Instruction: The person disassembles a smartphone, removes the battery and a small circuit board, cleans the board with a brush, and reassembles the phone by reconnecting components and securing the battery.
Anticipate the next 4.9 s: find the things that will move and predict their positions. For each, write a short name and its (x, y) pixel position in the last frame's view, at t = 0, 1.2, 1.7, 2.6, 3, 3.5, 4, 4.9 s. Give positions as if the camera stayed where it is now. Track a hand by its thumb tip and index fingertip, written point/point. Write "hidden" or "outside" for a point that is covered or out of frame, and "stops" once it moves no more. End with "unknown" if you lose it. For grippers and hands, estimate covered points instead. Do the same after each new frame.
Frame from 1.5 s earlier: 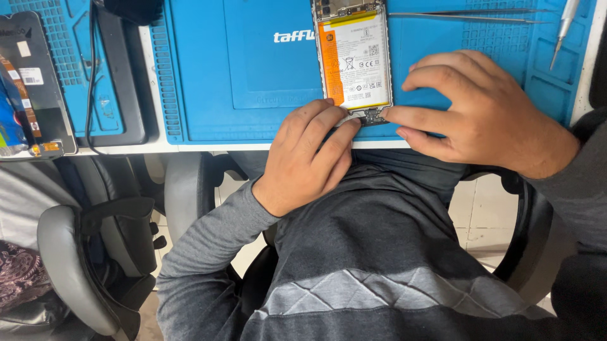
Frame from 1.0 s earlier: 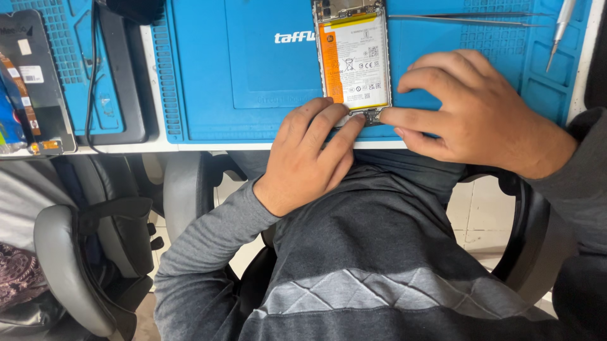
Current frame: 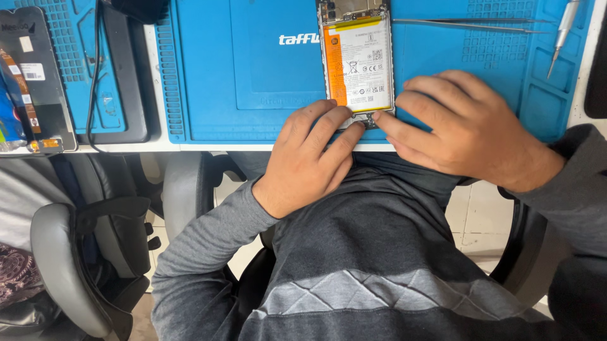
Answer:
opened smartphone with exposed battery: (356, 56) (362, 56) (352, 59) (351, 79) (358, 92) (354, 83) (330, 65) (334, 55)
small black speaker module: hidden outside outside outside outside outside (419, 25) (399, 85)
metal tweezers: (469, 24) (469, 24) (456, 20) outside stops
left hand: (348, 152)/(360, 123) (344, 33)/outside (325, 36)/(389, 11) (305, 115)/(308, 32) (320, 131)/(313, 52) (319, 133)/(316, 43) (289, 104)/(294, 34) (349, 121)/(373, 86)

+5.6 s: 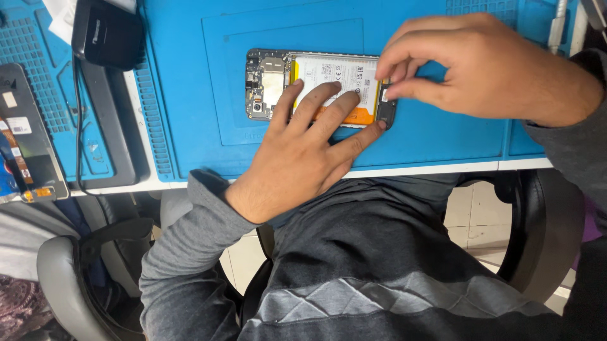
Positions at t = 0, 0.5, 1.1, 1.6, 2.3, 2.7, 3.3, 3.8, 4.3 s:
opened smartphone with exposed battery: (321, 87) (324, 88) (325, 92) (325, 89) (331, 112) (339, 103) (359, 95) (368, 94) (361, 106)
small black speaker module: (386, 107) (391, 103) (395, 105) (396, 108) (391, 115) (396, 103) (424, 102) (425, 105) (421, 112)
left hand: (353, 154)/(383, 124) (353, 162)/(385, 127) (355, 166)/(389, 124) (354, 164)/(388, 126) (328, 154)/(321, 77) (340, 153)/(345, 60) (411, 97)/(410, 56) (417, 102)/(412, 66) (413, 87)/(425, 66)
right hand: (391, 91)/(384, 73) (416, 118)/(401, 101) (412, 114)/(400, 90) (412, 107)/(399, 91) (397, 138)/(395, 98) (394, 131)/(395, 75) (430, 117)/(420, 64) (429, 110)/(425, 69) (431, 115)/(428, 95)

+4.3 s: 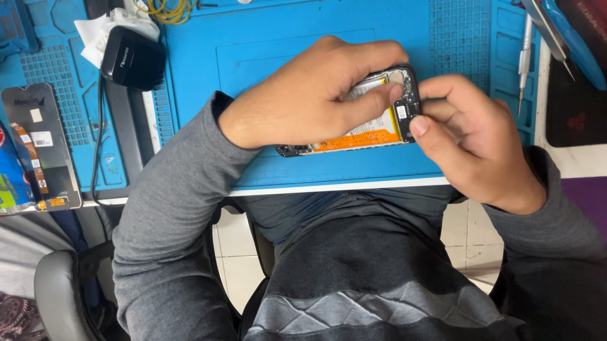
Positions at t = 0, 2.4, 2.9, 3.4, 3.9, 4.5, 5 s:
opened smartphone with exposed battery: (353, 116) (324, 149) (324, 149) (324, 149) (333, 153) stops
small black speaker module: (405, 120) (389, 145) stops
silver precision screwdriver with red cap: (525, 58) (538, 44) (544, 64) (504, 85) (425, 105) (409, 118) (413, 123)
right hand: (415, 124)/(412, 107) (499, 75)/(539, 35) (477, 87)/outside (440, 99)/(603, 85) (396, 124)/(450, 74) (390, 139)/(416, 101) (397, 138)/(433, 109)

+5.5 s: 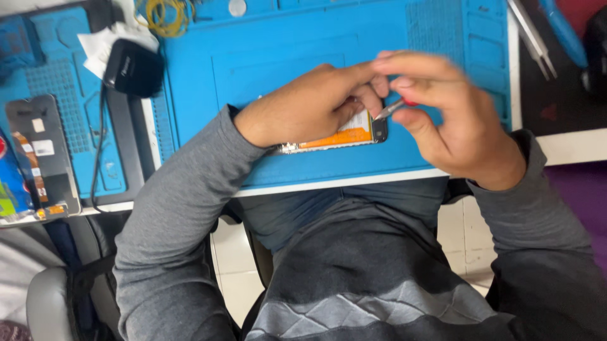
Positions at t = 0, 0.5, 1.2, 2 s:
silver precision screwdriver with red cap: (394, 107) (403, 115) (399, 109) (473, 60)
left hand: (360, 109)/(389, 85) (365, 111)/(390, 91) (319, 127)/(328, 82) (296, 165)/(295, 100)
right hand: (396, 122)/(414, 87) (387, 124)/(417, 83) (390, 125)/(415, 93) (455, 80)/(495, 10)

